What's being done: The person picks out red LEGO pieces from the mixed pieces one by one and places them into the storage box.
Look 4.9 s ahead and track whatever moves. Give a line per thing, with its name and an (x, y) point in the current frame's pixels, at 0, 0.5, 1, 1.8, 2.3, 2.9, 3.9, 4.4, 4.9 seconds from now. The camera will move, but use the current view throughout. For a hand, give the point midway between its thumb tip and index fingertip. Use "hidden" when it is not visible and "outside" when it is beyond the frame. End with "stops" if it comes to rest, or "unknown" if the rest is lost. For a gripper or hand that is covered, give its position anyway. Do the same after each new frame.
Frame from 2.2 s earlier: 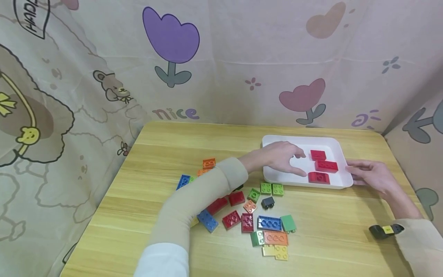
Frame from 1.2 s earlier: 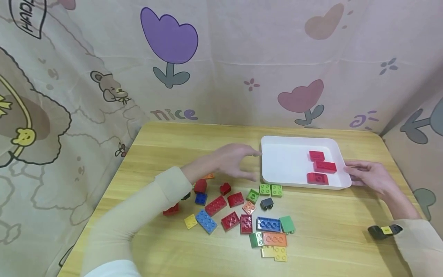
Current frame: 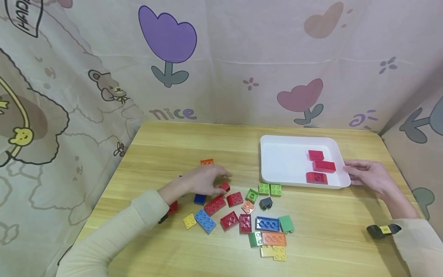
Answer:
small red LEGO brick: (225, 187) (225, 187) (225, 187) (235, 180) (249, 173) (269, 169) (299, 171) stops
left hand: (225, 186) (223, 191) (223, 191) (234, 186) (249, 179) (269, 175) (300, 178) stops

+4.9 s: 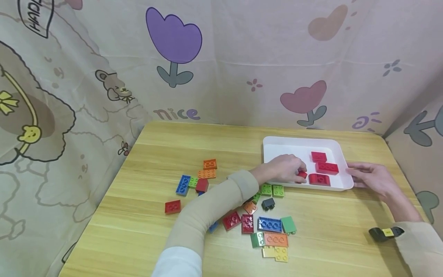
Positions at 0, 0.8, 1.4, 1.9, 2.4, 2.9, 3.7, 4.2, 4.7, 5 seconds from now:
red 2x3 LEGO brick: (238, 200) (238, 200) (238, 200) (238, 200) (238, 200) (238, 200) (238, 197) (239, 195) (248, 186) (258, 177)
left hand: (303, 181) (296, 166) (270, 170) (254, 183) (241, 193) (237, 201) (237, 203) (238, 199) (247, 189) (258, 180)

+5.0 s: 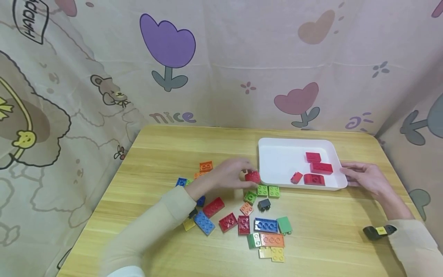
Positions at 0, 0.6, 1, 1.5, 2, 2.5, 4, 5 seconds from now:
red 2x3 LEGO brick: (253, 178) (271, 170) (280, 172) (282, 172) (281, 175) stops
left hand: (253, 181) (272, 174) (281, 176) (282, 175) (283, 179) (282, 180) (260, 167) (223, 187)

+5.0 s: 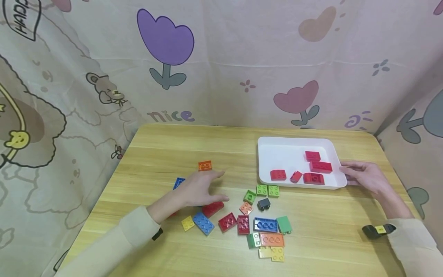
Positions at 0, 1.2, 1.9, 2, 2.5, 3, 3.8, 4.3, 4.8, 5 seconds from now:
long red 2x4 LEGO brick: (213, 208) (216, 204) (219, 198) (220, 195) (229, 186) (241, 179) (267, 167) (281, 160) (290, 158) (294, 160)
left hand: (222, 187) (211, 211) (218, 205) (220, 201) (229, 189) (243, 182) (269, 170) (282, 162) (292, 161) (296, 162)

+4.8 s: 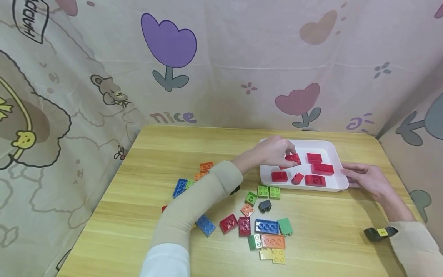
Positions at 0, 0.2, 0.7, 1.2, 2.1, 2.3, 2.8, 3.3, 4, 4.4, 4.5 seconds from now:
long red 2x4 LEGO brick: (291, 160) (295, 162) (302, 158) (305, 163) (307, 169) (307, 169) (305, 169) stops
left hand: (293, 162) (297, 163) (304, 161) (307, 164) (307, 171) (308, 172) (308, 170) (305, 165) (292, 160) (277, 164) (274, 166)

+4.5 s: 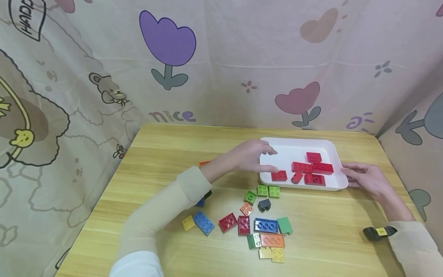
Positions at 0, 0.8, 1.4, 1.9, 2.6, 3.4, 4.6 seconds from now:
dark red 2x3 LEGO brick: (244, 225) (244, 225) (244, 225) (244, 225) (244, 225) (244, 223) (253, 197)
left hand: (274, 165) (251, 196) (246, 220) (244, 230) (244, 230) (243, 227) (252, 202)

